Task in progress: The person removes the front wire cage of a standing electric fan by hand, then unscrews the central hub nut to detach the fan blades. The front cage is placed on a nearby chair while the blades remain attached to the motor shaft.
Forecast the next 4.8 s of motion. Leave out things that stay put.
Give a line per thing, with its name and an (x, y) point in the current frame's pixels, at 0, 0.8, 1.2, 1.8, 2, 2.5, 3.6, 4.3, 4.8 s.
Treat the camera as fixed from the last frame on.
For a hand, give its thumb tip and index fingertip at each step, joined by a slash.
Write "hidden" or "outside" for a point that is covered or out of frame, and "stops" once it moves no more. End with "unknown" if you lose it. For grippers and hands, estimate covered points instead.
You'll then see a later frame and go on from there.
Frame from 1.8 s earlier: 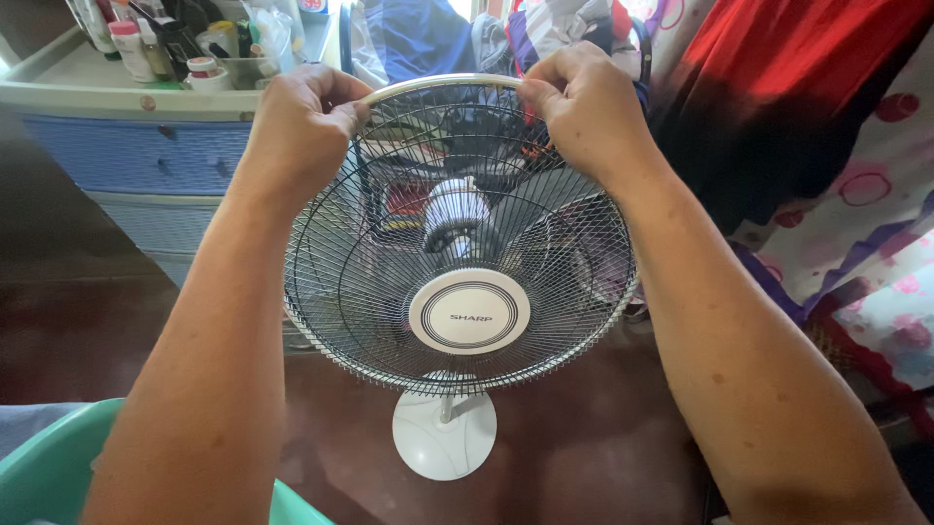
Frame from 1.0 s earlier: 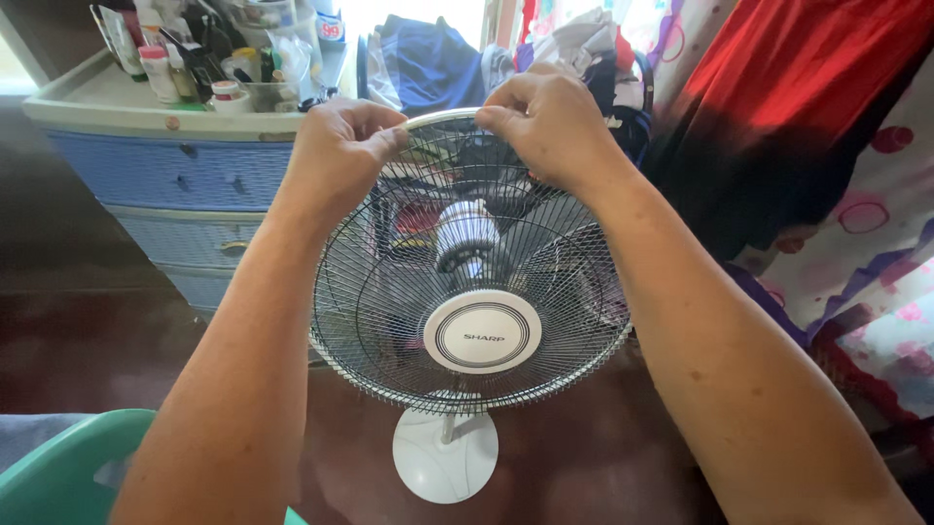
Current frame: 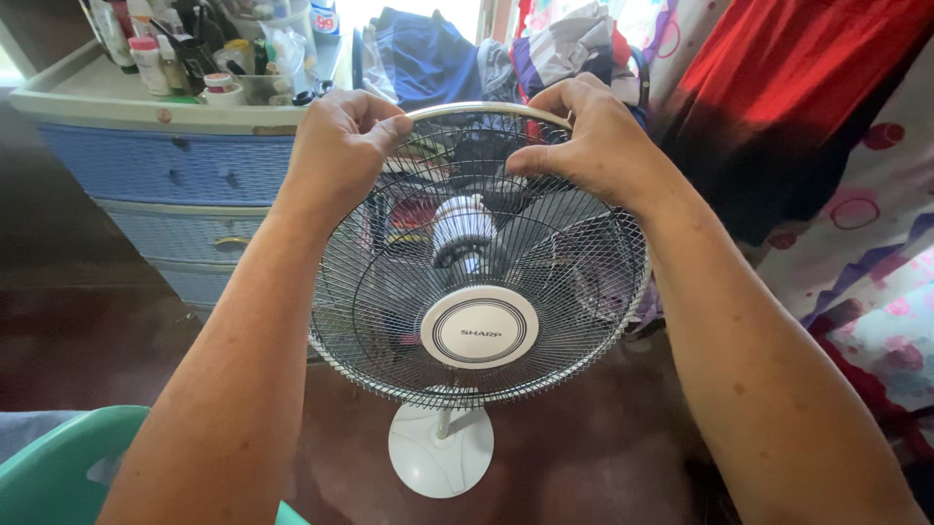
front wire fan cage with Sharp badge: (476, 260) (474, 261) (472, 256) (469, 258) (463, 254) (458, 259) (460, 251) (459, 246) (452, 249)
left hand: (406, 124)/(397, 125) (407, 117)/(397, 117) (416, 119)/(399, 128) (461, 109)/(445, 105) (458, 105)/(440, 108) (481, 112)/(469, 108) (474, 95)/(465, 100) (478, 93)/(469, 94) (541, 110)/(522, 111)
right hand: (510, 172)/(532, 117) (531, 112)/(542, 110) (507, 143)/(534, 121) (527, 120)/(532, 118) (528, 109)/(537, 109) (516, 117)/(524, 115) (612, 170)/(609, 158) (648, 218)/(647, 207) (644, 225)/(643, 212)

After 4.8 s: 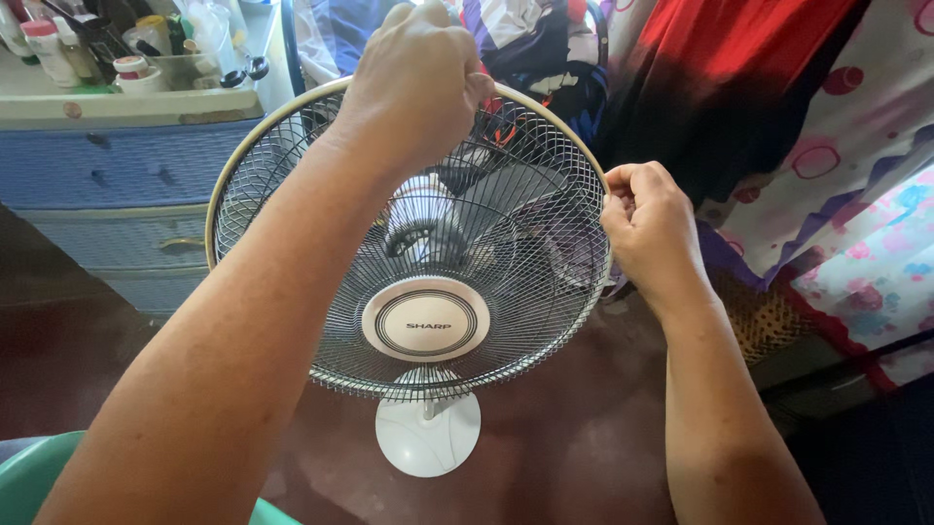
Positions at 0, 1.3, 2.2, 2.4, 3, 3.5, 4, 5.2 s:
front wire fan cage with Sharp badge: (410, 239) (405, 244) (422, 238) (425, 237) (418, 241) (429, 240) (419, 235) (415, 227)
left hand: (492, 83)/(471, 84) (490, 90)/(472, 89) (459, 78)/(463, 79) (469, 76)/(467, 77) (476, 85)/(458, 82) (409, 84)/(398, 75) (410, 82)/(400, 78) (438, 143)/(440, 98)
right hand: (609, 200)/(607, 186) (566, 137)/(569, 140) (530, 106)/(523, 90) (542, 96)/(534, 90) (532, 97)/(545, 104) (494, 100)/(509, 97) (475, 84)/(487, 83) (458, 170)/(456, 114)

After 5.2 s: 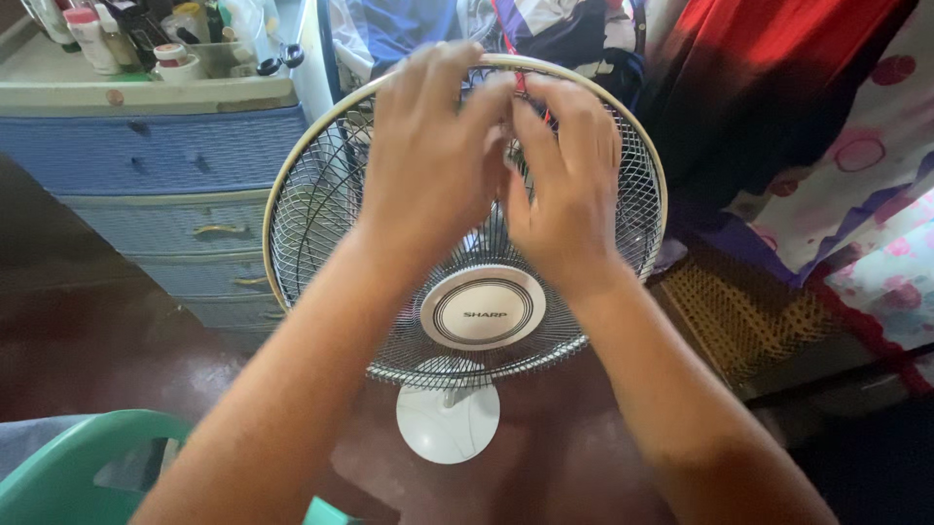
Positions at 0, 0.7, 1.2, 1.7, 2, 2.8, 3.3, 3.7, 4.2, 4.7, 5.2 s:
front wire fan cage with Sharp badge: (466, 222) (452, 219) (452, 219) (452, 219) (460, 208) (461, 207) (459, 206) (463, 202) (460, 201) (458, 205) (458, 212)
left hand: (495, 135)/(501, 88) (467, 318)/(466, 302) (446, 363)/(441, 347) (430, 384)/(428, 384) (427, 378)/(416, 354) (422, 374)/(420, 356) (418, 370)/(419, 355) (406, 367)/(417, 355) (365, 356)/(397, 346) (369, 361)/(389, 345) (343, 363)/(358, 344)
right hand: (511, 163)/(514, 104) (480, 330)/(478, 318) (484, 362)/(486, 352) (477, 395)/(472, 399) (482, 378)/(482, 355) (482, 368)/(475, 358) (486, 373)/(482, 354) (493, 370)/(492, 350) (521, 369)/(520, 341) (554, 351)/(526, 340) (562, 352)/(538, 344)

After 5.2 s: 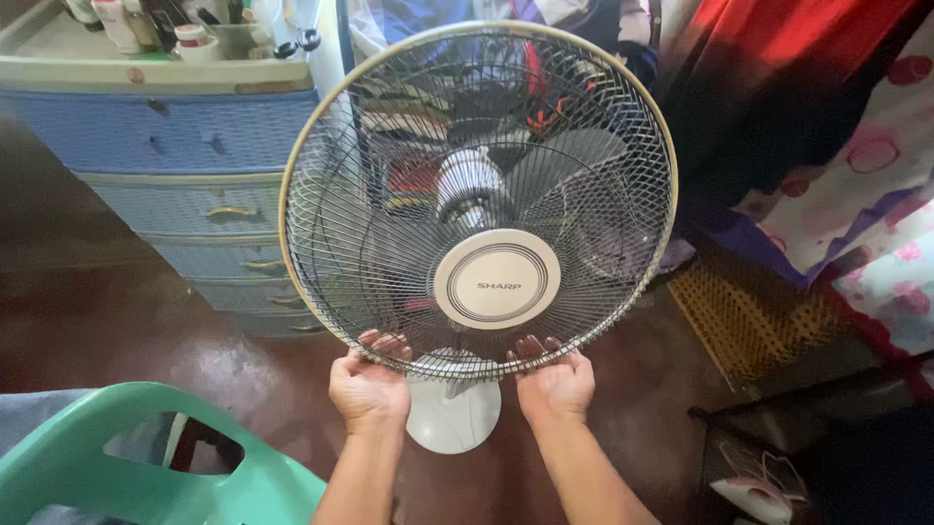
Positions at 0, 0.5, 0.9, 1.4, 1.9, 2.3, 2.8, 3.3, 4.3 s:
front wire fan cage with Sharp badge: (479, 201) (475, 206) (479, 214) (471, 216) (459, 215) (466, 210) (479, 211) (474, 210) (412, 206)
left hand: (353, 351)/(369, 333) (320, 334)/(360, 360) (320, 330)/(358, 354) (319, 341)/(362, 352) (324, 340)/(354, 362) (327, 339)/(357, 363) (339, 342)/(364, 364) (330, 341)/(357, 355) (288, 363)/(311, 346)
right hand: (573, 350)/(550, 341) (571, 350)/(551, 340) (591, 347)/(568, 330) (590, 334)/(578, 324) (585, 330)/(594, 320) (604, 343)/(571, 332) (599, 349)/(545, 332) (623, 342)/(573, 310) (558, 327)/(518, 310)

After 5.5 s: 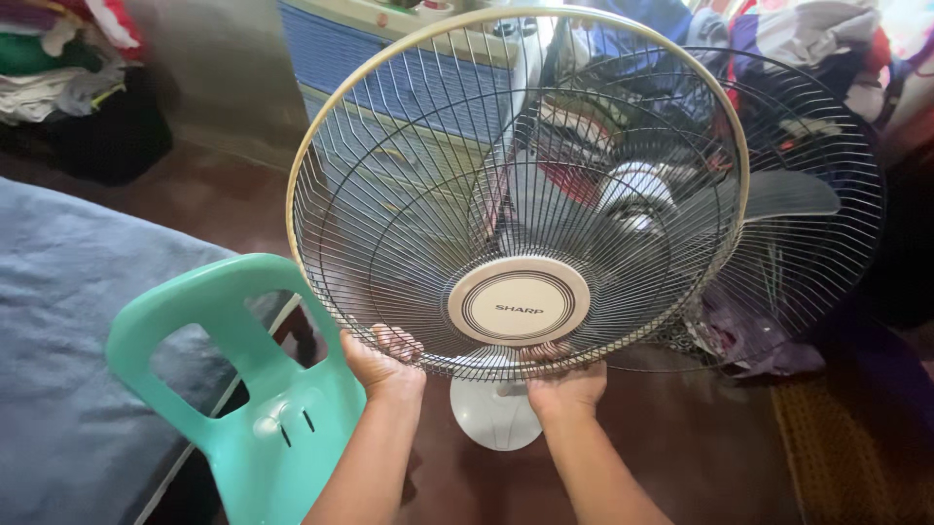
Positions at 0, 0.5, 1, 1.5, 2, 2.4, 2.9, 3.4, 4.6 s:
front wire fan cage with Sharp badge: (517, 195) (486, 195) (480, 189) (474, 197) (478, 200) (471, 195) (465, 197) (453, 199) (377, 203)
left hand: (341, 324)/(374, 345) (318, 331)/(346, 345) (302, 344)/(339, 359) (300, 338)/(329, 354) (297, 334)/(326, 351) (294, 340)/(326, 353) (283, 339)/(310, 356) (267, 345)/(302, 363) (210, 377)/(238, 344)
right hand: (595, 341)/(573, 328) (580, 342)/(548, 326) (559, 335)/(530, 323) (558, 333)/(530, 312) (555, 329)/(527, 309) (552, 333)/(524, 311) (547, 334)/(516, 311) (543, 332)/(509, 313) (489, 327)/(456, 305)

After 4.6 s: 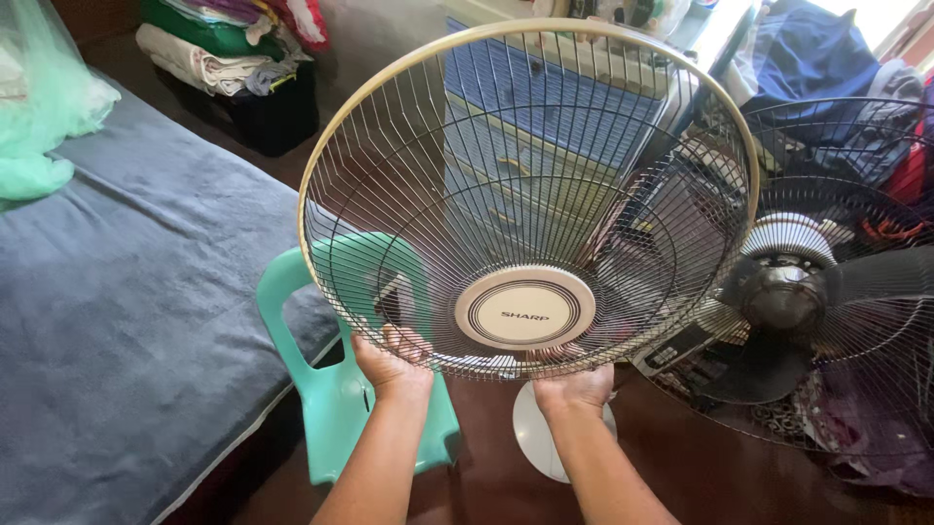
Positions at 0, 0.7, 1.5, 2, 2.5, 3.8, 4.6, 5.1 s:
front wire fan cage with Sharp badge: (528, 200) (516, 214) (474, 218) (455, 219) (449, 220) (428, 220) (418, 228) (407, 242)
left hand: (358, 316)/(386, 295) (343, 320)/(377, 349) (325, 327)/(358, 332) (298, 328)/(337, 328) (301, 330)/(333, 327) (292, 338)/(322, 358) (289, 348)/(315, 333) (274, 353)/(301, 347)
right hand: (605, 339)/(574, 312) (595, 337)/(562, 321) (572, 332)/(547, 314) (558, 329)/(531, 309) (552, 326)/(522, 311) (532, 321)/(506, 315) (522, 325)/(497, 319) (532, 318)/(516, 323)

